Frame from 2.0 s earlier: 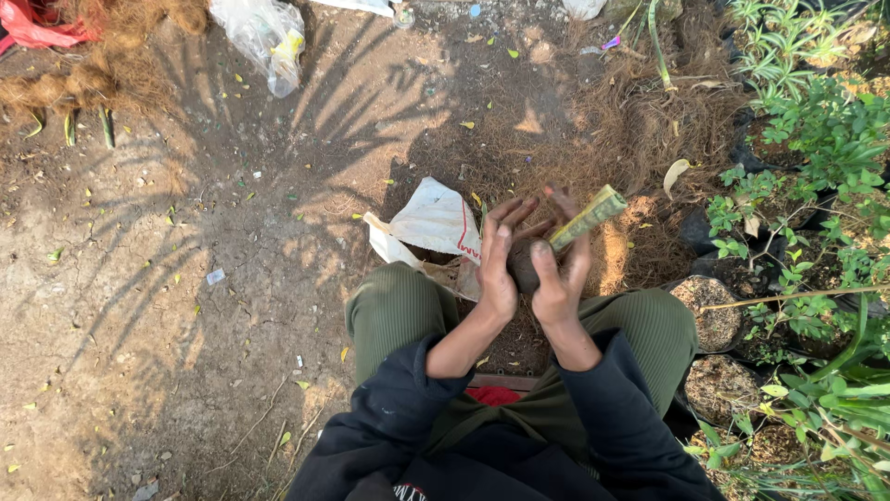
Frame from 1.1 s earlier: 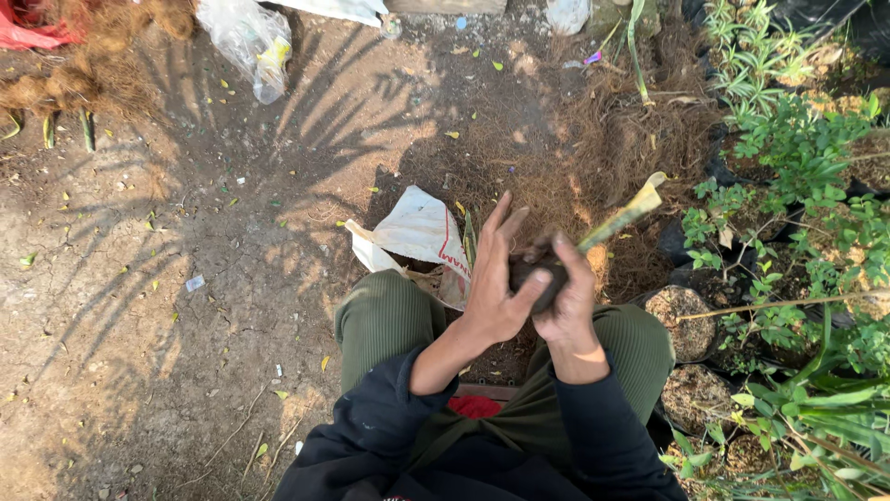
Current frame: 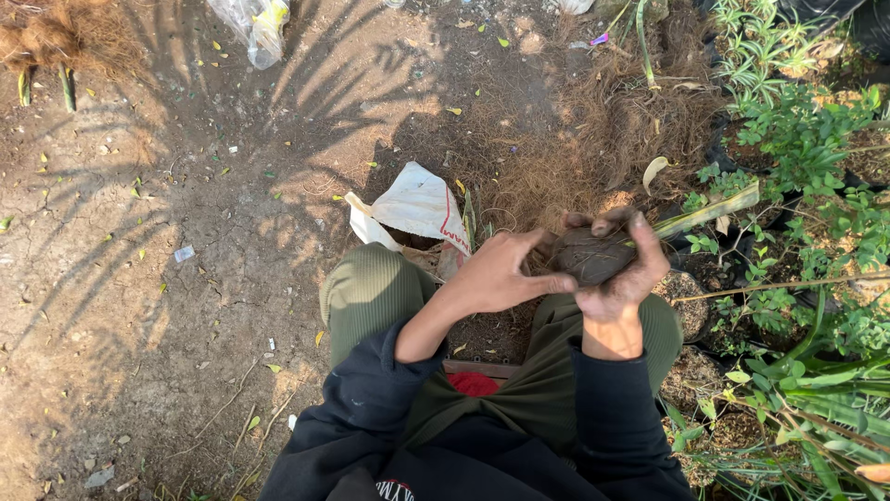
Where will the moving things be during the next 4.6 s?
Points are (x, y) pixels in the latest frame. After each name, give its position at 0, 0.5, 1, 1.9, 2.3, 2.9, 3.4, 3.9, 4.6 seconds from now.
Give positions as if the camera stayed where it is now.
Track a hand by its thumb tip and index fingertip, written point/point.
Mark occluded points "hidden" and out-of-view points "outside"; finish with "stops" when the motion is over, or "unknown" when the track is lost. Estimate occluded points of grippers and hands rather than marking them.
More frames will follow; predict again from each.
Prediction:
soil ball with snake plant cutting: (594, 255) (597, 250) (593, 247) (581, 249) (574, 252) (572, 260) (572, 273) (569, 275) (552, 262)
left hand: (572, 293)/(551, 255) (581, 272)/(552, 264) (580, 276)/(574, 220) (566, 269)/(563, 225) (574, 289)/(561, 228) (581, 301)/(542, 248) (575, 314)/(542, 277) (573, 312)/(556, 268) (554, 275)/(541, 273)
right hand: (643, 221)/(616, 218) (641, 209)/(617, 212) (642, 210)/(606, 195) (623, 206)/(585, 202) (613, 214)/(577, 208) (616, 221)/(584, 219) (619, 234)/(582, 232) (607, 238)/(576, 237) (575, 231)/(562, 213)

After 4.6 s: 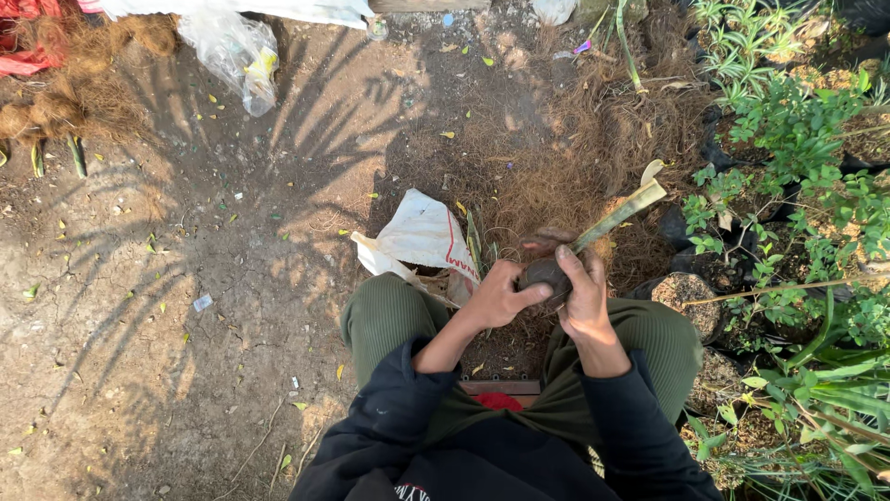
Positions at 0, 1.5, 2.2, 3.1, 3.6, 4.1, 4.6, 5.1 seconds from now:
soil ball with snake plant cutting: (545, 281) (542, 274) (522, 277) (516, 288) (524, 286) (526, 285) (532, 286) (497, 239)
left hand: (548, 294)/(538, 291) (499, 238)/(500, 200) (535, 266)/(539, 256) (460, 236)/(473, 205) (491, 238)/(490, 206) (509, 242)/(516, 211) (551, 291)/(553, 267) (472, 222)/(488, 207)
right hand: (562, 251)/(549, 233) (551, 233)/(544, 234) (557, 255)/(602, 218) (499, 278)/(502, 263) (531, 258)/(534, 229) (540, 252)/(534, 237) (598, 272)/(604, 236) (491, 264)/(522, 222)

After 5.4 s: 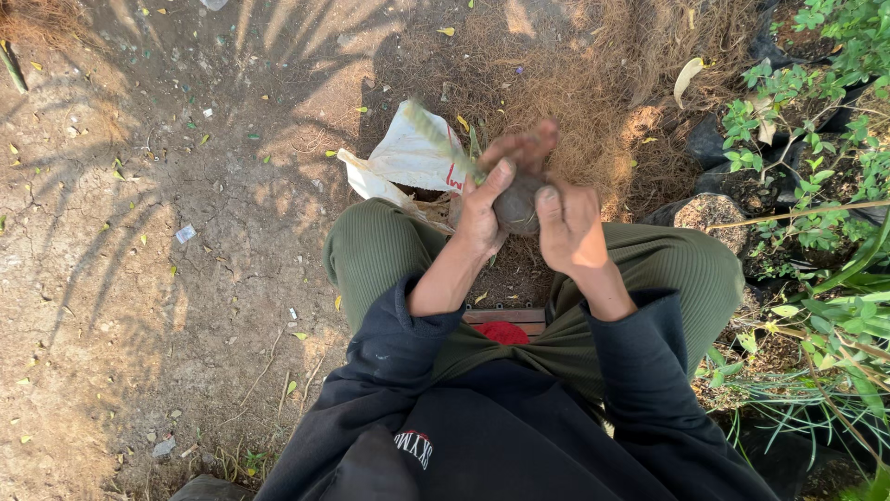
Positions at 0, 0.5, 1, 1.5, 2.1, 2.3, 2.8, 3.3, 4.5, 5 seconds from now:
soil ball with snake plant cutting: (520, 203) (517, 193) (539, 184) (556, 166) (552, 180) (559, 171) (554, 179) (585, 165) (563, 196) (571, 197)
left hand: (508, 172)/(527, 145) (503, 155)/(518, 136) (520, 139)/(549, 103) (556, 112)/(565, 78) (557, 142)/(543, 97) (558, 144)/(460, 100) (544, 149)/(554, 123) (579, 177)/(573, 124) (593, 241)/(587, 220) (610, 253)/(602, 223)
right hand: (538, 187)/(537, 173) (500, 226)/(528, 181) (530, 201)/(538, 185) (545, 195)/(554, 163) (583, 173)/(537, 172) (588, 171)/(549, 158) (537, 203)/(573, 153) (591, 168)/(576, 156) (594, 153)/(541, 170) (583, 174)/(555, 188)

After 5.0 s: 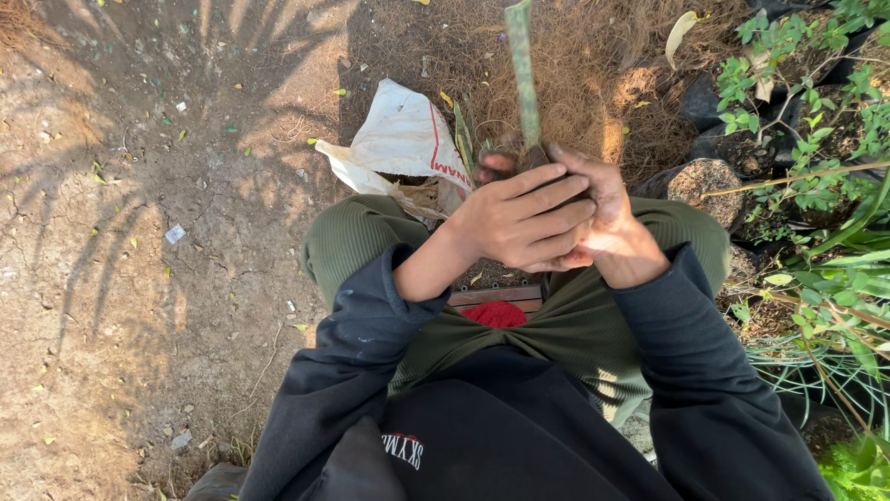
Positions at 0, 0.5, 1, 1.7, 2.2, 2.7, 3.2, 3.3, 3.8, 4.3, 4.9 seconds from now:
soil ball with snake plant cutting: (548, 188) (542, 200) (561, 197) (553, 201) (546, 210) (554, 209) (561, 203) (557, 207) (559, 215) (559, 216) (549, 228)
left hand: (588, 253)/(578, 221) (588, 250)/(573, 236) (596, 266)/(599, 224) (550, 115)/(500, 116) (579, 258)/(595, 224) (583, 258)/(613, 238) (597, 157)/(561, 132) (567, 160)/(512, 163) (576, 169)/(521, 184) (604, 214)/(606, 225) (589, 264)/(603, 248)
right hand: (564, 156)/(533, 175) (571, 155)/(546, 181) (567, 163)/(579, 182) (567, 145)/(521, 158) (576, 146)/(515, 160) (570, 148)/(523, 145) (585, 136)/(542, 132) (580, 143)/(535, 138) (585, 158)/(537, 145) (581, 164)/(535, 155) (562, 172)/(523, 162)

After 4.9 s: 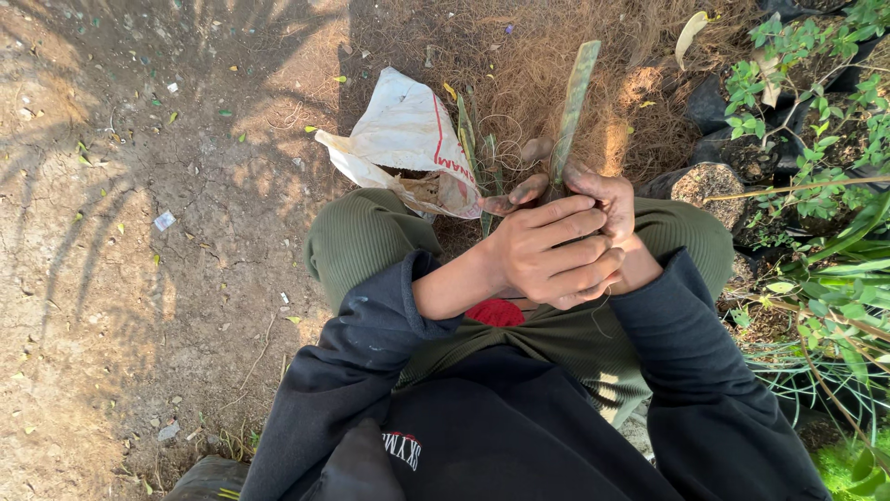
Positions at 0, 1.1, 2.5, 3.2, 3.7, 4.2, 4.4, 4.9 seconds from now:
soil ball with snake plant cutting: (560, 224) (570, 212) (604, 164) (613, 160) (608, 166) (582, 173) stops
left hand: (602, 263)/(618, 247) (598, 161)/(520, 173) (598, 212)/(569, 156) (592, 217)/(608, 136) (596, 217)/(596, 126) (594, 246)/(603, 120) (596, 240)/(597, 112) (588, 254)/(584, 96)
right hand: (575, 166)/(535, 155) (607, 164)/(551, 141) (675, 109)/(628, 92) (679, 99)/(637, 90) (654, 105)/(622, 101) (625, 120)/(584, 118) (625, 111)/(594, 122) (620, 113)/(587, 127)

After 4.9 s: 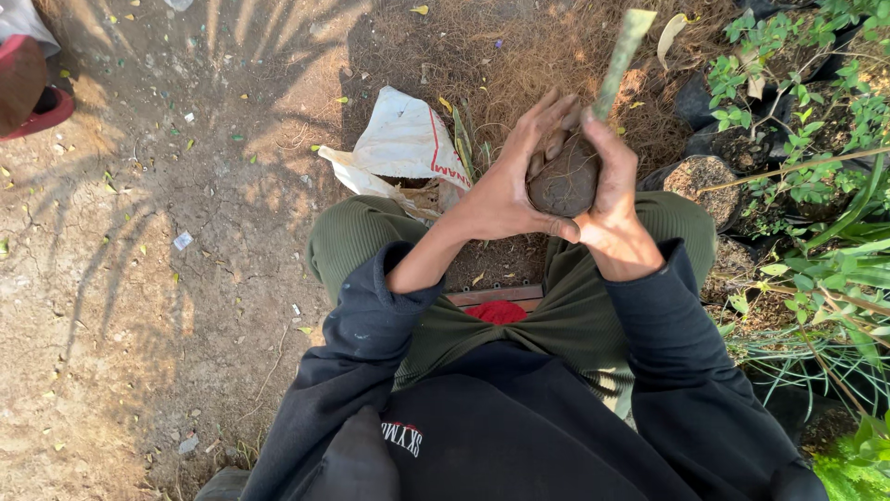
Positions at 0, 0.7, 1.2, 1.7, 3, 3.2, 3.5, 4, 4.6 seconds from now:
soil ball with snake plant cutting: (565, 175) (589, 157) (597, 157) (597, 163) (548, 199) (546, 202) (547, 204) (543, 206) (499, 182)
left hand: (573, 244)/(560, 98) (586, 200)/(555, 105) (579, 188)/(553, 170) (578, 183)/(541, 179) (538, 153)/(569, 167) (527, 176)/(566, 173) (511, 156)/(565, 172) (516, 166)/(558, 172) (477, 124)/(495, 144)
right hand: (594, 111)/(566, 127) (622, 103)/(610, 114) (636, 107)/(628, 107) (635, 107)/(626, 106) (637, 158)/(651, 116) (636, 161)/(649, 120) (637, 156)/(652, 116) (633, 152)/(638, 122) (648, 129)/(644, 113)

